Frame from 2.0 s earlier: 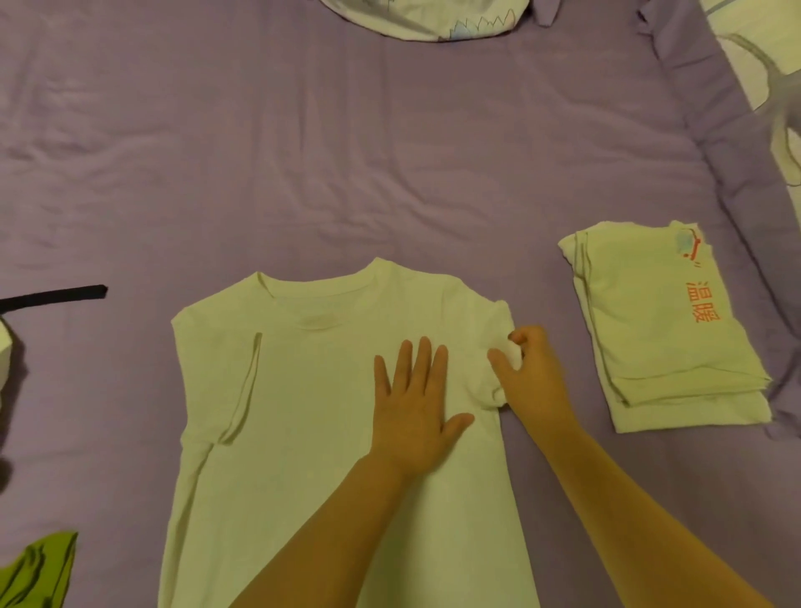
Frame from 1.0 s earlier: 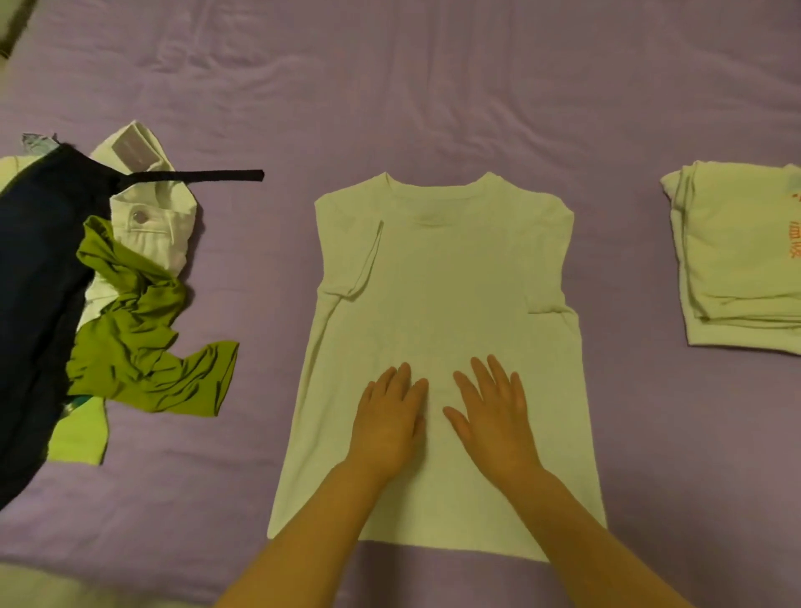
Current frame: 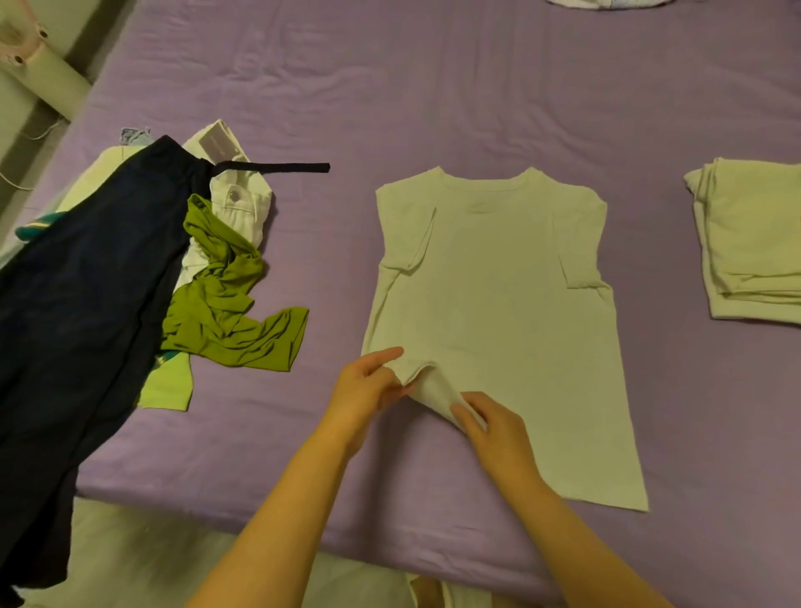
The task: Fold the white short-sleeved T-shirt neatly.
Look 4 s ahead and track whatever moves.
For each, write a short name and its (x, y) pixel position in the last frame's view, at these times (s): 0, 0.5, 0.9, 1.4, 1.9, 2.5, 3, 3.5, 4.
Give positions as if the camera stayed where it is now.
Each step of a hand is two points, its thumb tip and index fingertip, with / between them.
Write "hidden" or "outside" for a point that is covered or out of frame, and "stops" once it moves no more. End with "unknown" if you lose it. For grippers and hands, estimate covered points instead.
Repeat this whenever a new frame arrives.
white short-sleeved T-shirt: (501, 326) (505, 299) (493, 265) (496, 245) (494, 246) (497, 239) (511, 221) (553, 245) (551, 251)
left hand: (396, 379)/(403, 356) (424, 283)/(428, 289) (385, 220)/(391, 232) (382, 181)/(389, 184) (399, 227)/(372, 216) (393, 264)/(393, 278) (453, 265)/(455, 252) (608, 279)/(621, 272) (531, 224)/(514, 231)
right hand: (454, 404)/(451, 405) (512, 366)/(513, 366) (547, 291)/(561, 297) (579, 183)/(589, 189) (493, 215)/(499, 225) (365, 218)/(394, 204) (458, 185)/(461, 175) (604, 202)/(610, 185) (584, 226)/(595, 231)

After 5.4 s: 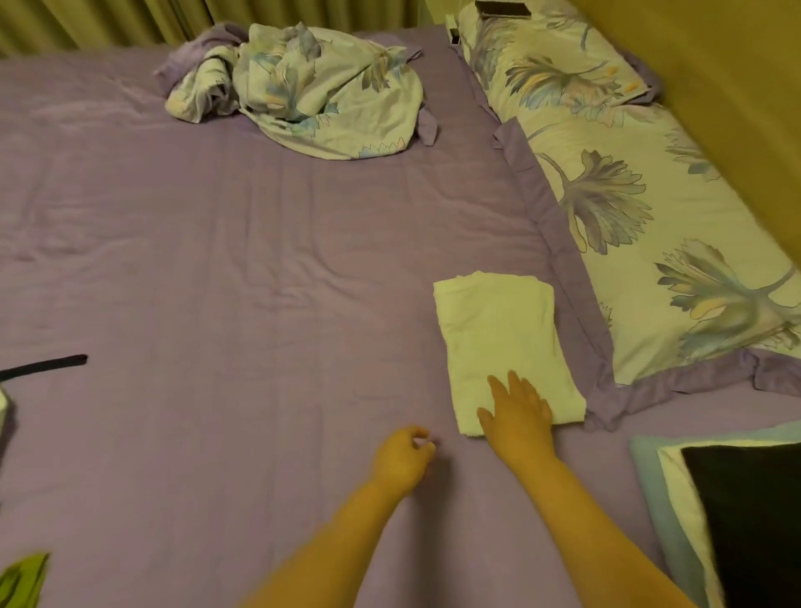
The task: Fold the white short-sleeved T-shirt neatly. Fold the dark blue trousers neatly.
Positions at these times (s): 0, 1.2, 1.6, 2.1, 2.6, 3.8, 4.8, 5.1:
dark blue trousers: (44, 366) (44, 366) (44, 366) (44, 366) (44, 366) outside hidden hidden
left hand: (430, 442)/(427, 433) outside outside outside outside outside unknown
right hand: (481, 404)/(492, 371) outside outside outside outside outside unknown

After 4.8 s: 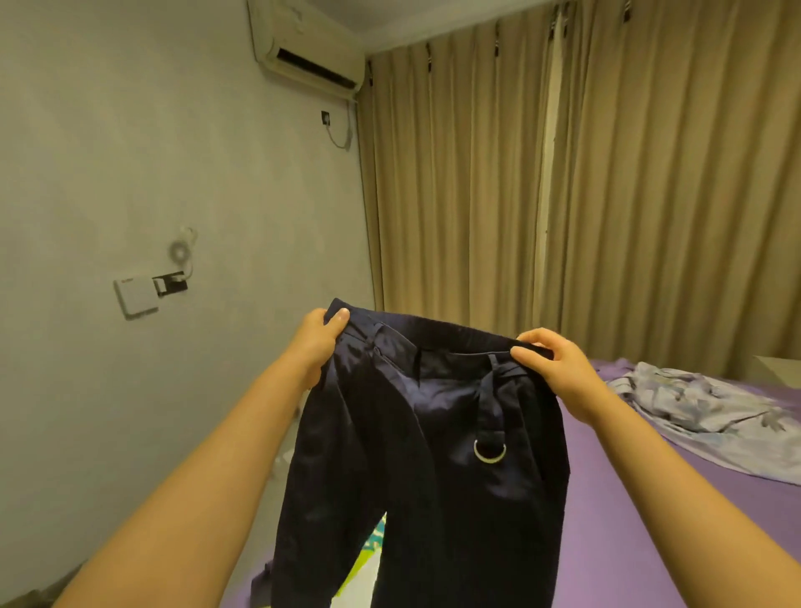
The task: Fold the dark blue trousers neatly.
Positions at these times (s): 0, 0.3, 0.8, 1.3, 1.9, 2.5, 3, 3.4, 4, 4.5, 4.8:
dark blue trousers: (432, 476) (491, 537) outside outside outside outside outside outside outside outside outside
left hand: (347, 307)/(351, 321) (383, 337)/(395, 353) (636, 303)/(682, 321) outside outside outside outside outside outside outside outside
right hand: (509, 350)/(509, 348) (597, 405)/(583, 396) outside outside outside outside outside outside outside outside outside

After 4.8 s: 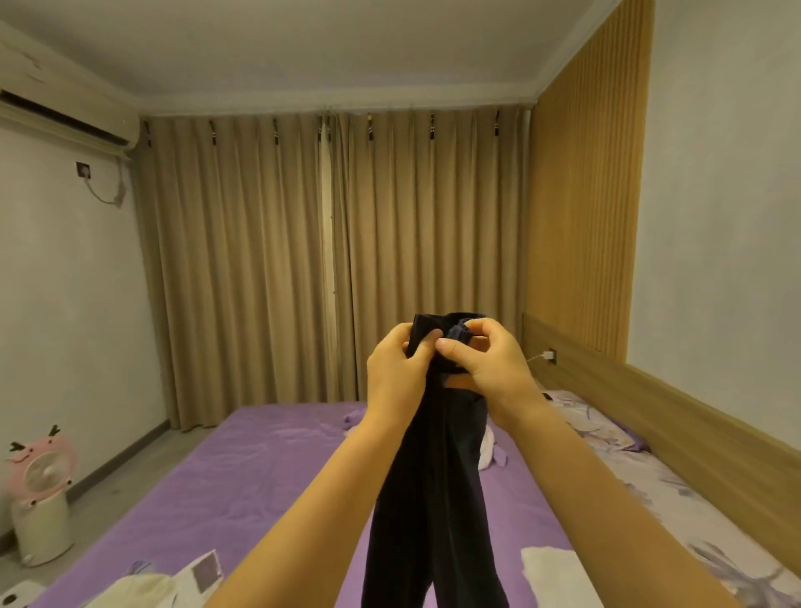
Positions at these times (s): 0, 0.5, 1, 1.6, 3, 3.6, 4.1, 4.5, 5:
dark blue trousers: (434, 489) (449, 506) (392, 473) (350, 509) (426, 558) outside outside outside outside
left hand: (435, 330)/(437, 331) (423, 330)/(426, 338) (347, 296)/(366, 306) (410, 343)/(382, 367) (316, 428)/(315, 409) outside outside outside outside
right hand: (438, 338)/(452, 325) (431, 365)/(425, 340) (439, 370)/(438, 342) (348, 399)/(356, 391) (485, 483)/(481, 480) outside outside outside outside

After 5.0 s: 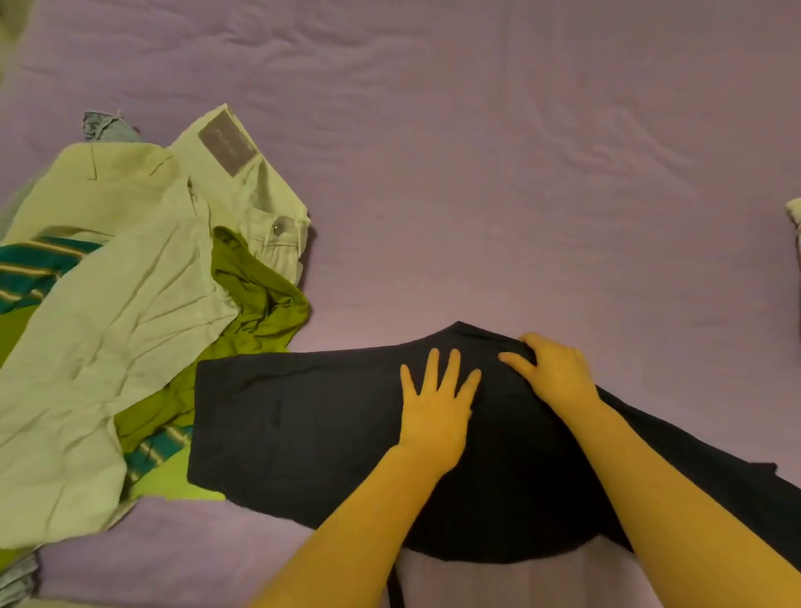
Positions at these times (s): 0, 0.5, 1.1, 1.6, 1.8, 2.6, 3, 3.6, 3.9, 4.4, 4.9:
dark blue trousers: (488, 458) (525, 474) (608, 420) (666, 442) (692, 467) (590, 429) (590, 445) (609, 458) (592, 469) (681, 495) (625, 474)
left hand: (465, 409)/(472, 362) (568, 386)/(580, 348) (671, 350)/(655, 334) outside outside (800, 394)/(737, 367) (745, 512)/(748, 472) (598, 518)/(579, 476) (689, 484)/(669, 489) outside (666, 550)/(643, 478)
right hand: (502, 350)/(517, 346) (696, 460)/(696, 459) outside outside outside (708, 517)/(688, 494) outside outside outside outside outside

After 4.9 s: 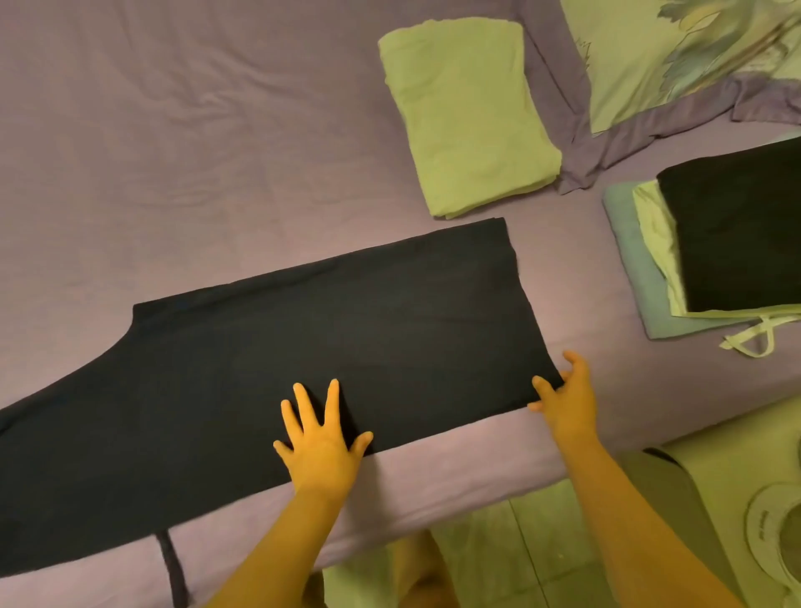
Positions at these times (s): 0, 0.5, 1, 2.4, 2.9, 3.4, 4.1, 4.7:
dark blue trousers: (263, 389) (257, 390) (257, 390) (136, 407) (3, 454) (303, 361) (340, 356) (340, 356)
left hand: (368, 430)/(329, 380) (340, 441)/(328, 413) (296, 405)/(263, 340) outside outside (206, 408)/(190, 367) (250, 402)/(216, 365) (213, 405)/(160, 381)
right hand: (535, 380)/(562, 354) (483, 395)/(487, 364) (349, 371)/(361, 318) (77, 434)/(78, 369) outside (289, 370)/(308, 338) (293, 357)/(319, 302) (273, 371)/(284, 320)

